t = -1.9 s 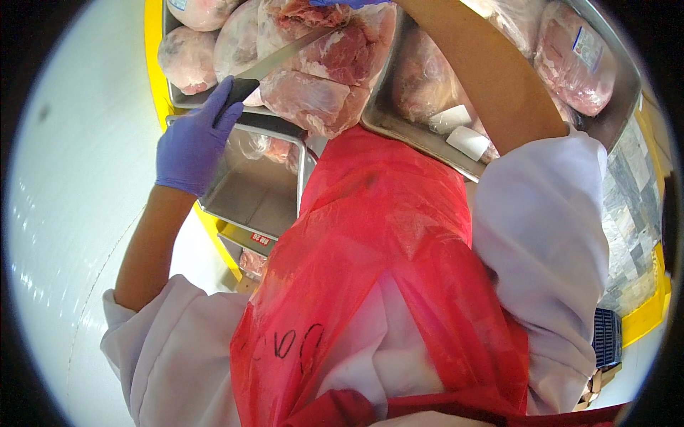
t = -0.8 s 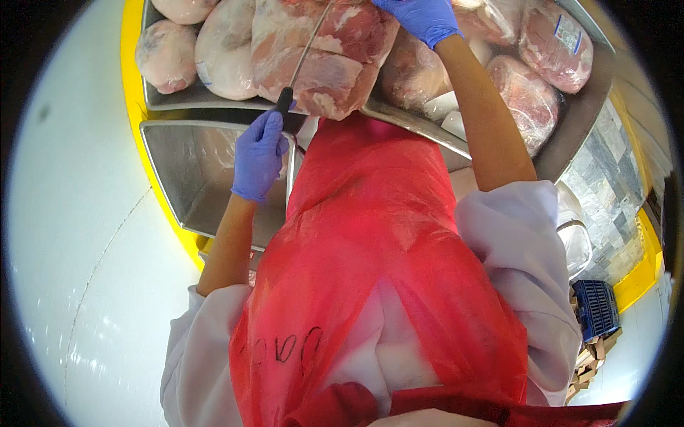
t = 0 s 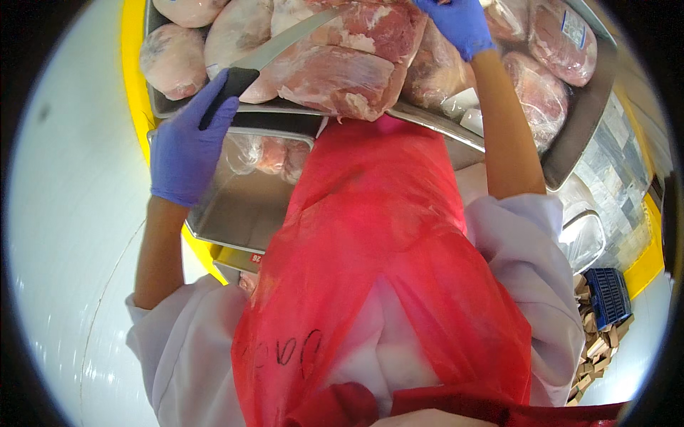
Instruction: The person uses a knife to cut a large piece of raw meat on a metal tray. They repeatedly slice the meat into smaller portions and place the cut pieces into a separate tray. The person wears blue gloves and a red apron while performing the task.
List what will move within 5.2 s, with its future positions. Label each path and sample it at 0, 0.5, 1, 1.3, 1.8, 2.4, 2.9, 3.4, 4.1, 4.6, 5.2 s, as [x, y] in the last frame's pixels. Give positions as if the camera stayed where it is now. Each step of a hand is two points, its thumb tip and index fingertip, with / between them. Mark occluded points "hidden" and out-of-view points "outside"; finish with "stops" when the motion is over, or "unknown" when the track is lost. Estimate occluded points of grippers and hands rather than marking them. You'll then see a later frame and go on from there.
long knife with black handle: [267, 53] outside outside outside outside outside [316, 47] [310, 50] [262, 17] [271, 7] [257, 10]
left hand: [232, 102]/[221, 75] [197, 5]/outside [198, 6]/[193, 1] outside outside [270, 11]/[247, 6] [303, 96]/[273, 67] [290, 90]/[257, 74] [207, 48]/[196, 35] [221, 28]/[207, 25] [207, 33]/[191, 24]
right hand: outside [383, 43]/[396, 17] [379, 49]/[393, 19] [377, 49]/[392, 20] [375, 48]/[393, 16] [374, 48]/[399, 14] [376, 46]/[398, 12] [379, 42]/[398, 11] [384, 41]/[401, 12] [382, 48]/[398, 15] [383, 48]/[399, 15]

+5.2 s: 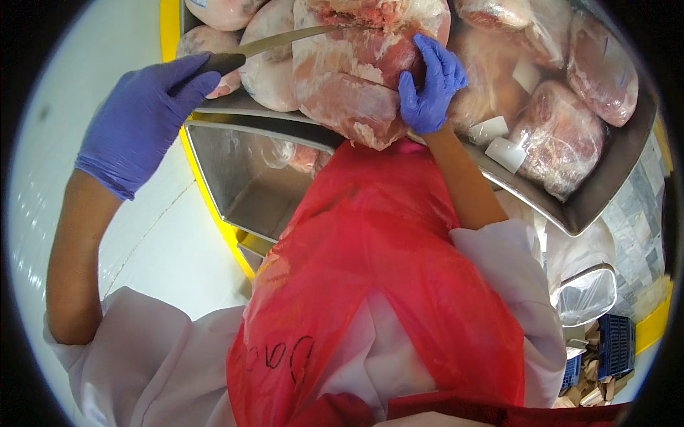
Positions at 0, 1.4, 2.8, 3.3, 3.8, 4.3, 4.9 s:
long knife with black handle: [259, 46] [302, 68] [323, 81] [292, 72] [312, 67] [342, 75] [323, 98]
left hand: [209, 77]/[200, 59] [285, 108]/[261, 81] [317, 121]/[291, 97] [267, 110]/[252, 91] [296, 104]/[278, 88] [316, 119]/[324, 118] [301, 146]/[316, 145]
right hand: [400, 73]/[417, 39] [398, 78]/[418, 43] [403, 73]/[422, 38] [402, 71]/[422, 37] [405, 73]/[422, 39] [409, 58]/[428, 31] [405, 16]/[419, 23]

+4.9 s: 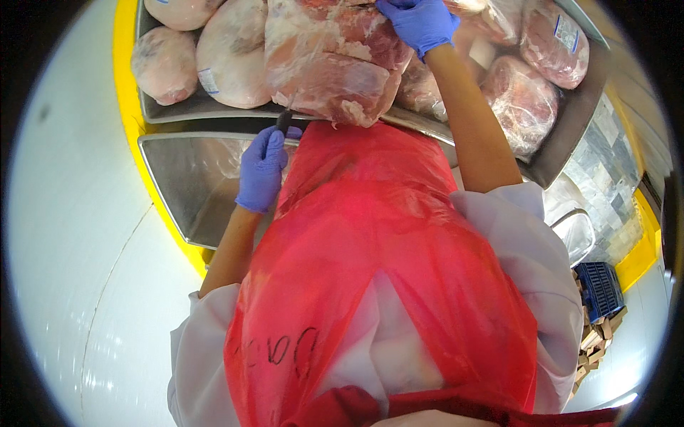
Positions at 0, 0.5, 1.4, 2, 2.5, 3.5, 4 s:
long knife with black handle: [300, 80] [282, 69] [291, 68] [299, 63] [294, 65] [285, 68] [281, 68]
left hand: [280, 131]/[293, 131] [260, 123]/[273, 121] [263, 123]/[271, 118] [273, 114]/[278, 106] [270, 113]/[273, 105] [266, 120]/[269, 114] [261, 118]/[263, 109]
right hand: [383, 0]/[394, 7] [399, 4]/[402, 7] outside/[406, 2] [384, 4]/[393, 9] [404, 19]/[402, 19] [365, 4]/[375, 12] outside/[397, 2]

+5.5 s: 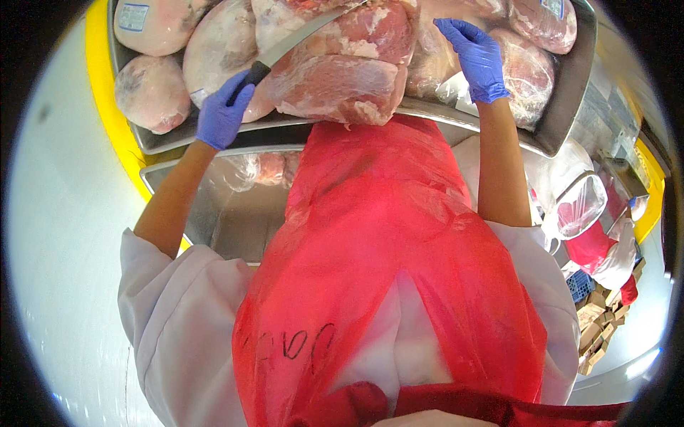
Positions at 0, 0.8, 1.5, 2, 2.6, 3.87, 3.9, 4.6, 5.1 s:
long knife with black handle: [284, 47] [280, 30] [258, 48] [265, 66] [265, 51] [256, 48] [250, 50] [264, 31] [306, 36]
left hand: [251, 86]/[246, 71] [242, 72]/[236, 46] [218, 94]/[212, 70] [227, 113]/[218, 87] [232, 104]/[226, 66] [206, 90]/[205, 77] [198, 93]/[197, 78] [207, 63]/[211, 47] [265, 68]/[266, 58]
right hand: [440, 25]/[441, 25] [402, 9]/[410, 4] [363, 3]/[376, 15] outside outside/[426, 4] [427, 29]/[428, 28] [426, 29]/[426, 28] [438, 43]/[437, 41] [449, 63]/[447, 59]

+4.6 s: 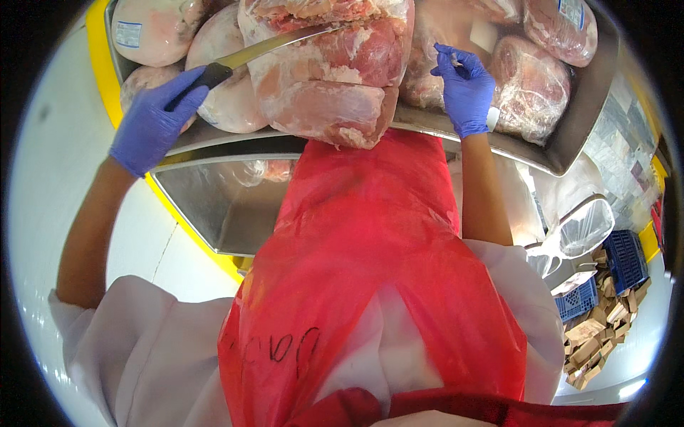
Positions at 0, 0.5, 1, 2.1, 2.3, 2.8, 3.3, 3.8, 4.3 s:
long knife with black handle: [250, 53] [293, 56] [254, 112] [264, 115] [282, 107] [283, 104] [254, 100] [249, 95] [225, 103]
left hand: [195, 94]/[199, 73] [253, 94]/[256, 79] [222, 157]/[251, 155] [241, 167]/[257, 153] [249, 167]/[261, 148] [247, 158]/[261, 141] [229, 156]/[233, 141] [230, 157]/[234, 142] [218, 161]/[224, 144]
right hand: [439, 55]/[438, 52] [450, 78]/[448, 73] [380, 16]/[397, 7] outside outside [425, 0]/[418, 2] [507, 55]/[499, 49] [456, 92]/[456, 77] outside

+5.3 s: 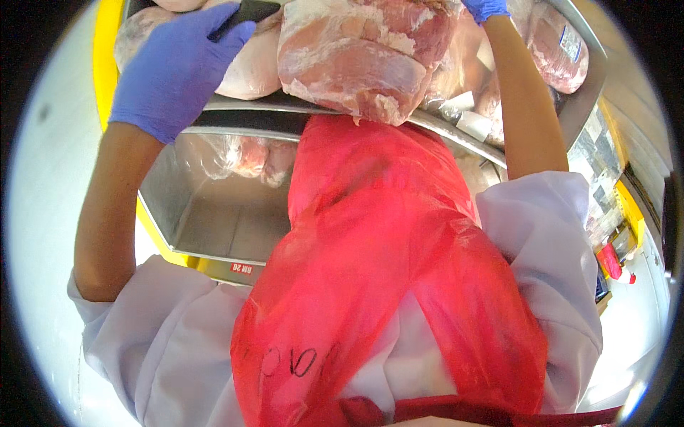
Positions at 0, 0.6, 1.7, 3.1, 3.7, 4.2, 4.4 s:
long knife with black handle: [267, 6] [305, 32] hidden [279, 35] [273, 41] hidden hidden
left hand: [234, 38]/[234, 11] [281, 66]/[284, 57] [229, 26]/[232, 0] [264, 77]/[254, 57] [255, 85]/[244, 60] [226, 16]/[215, 15] [221, 4]/[217, 1]

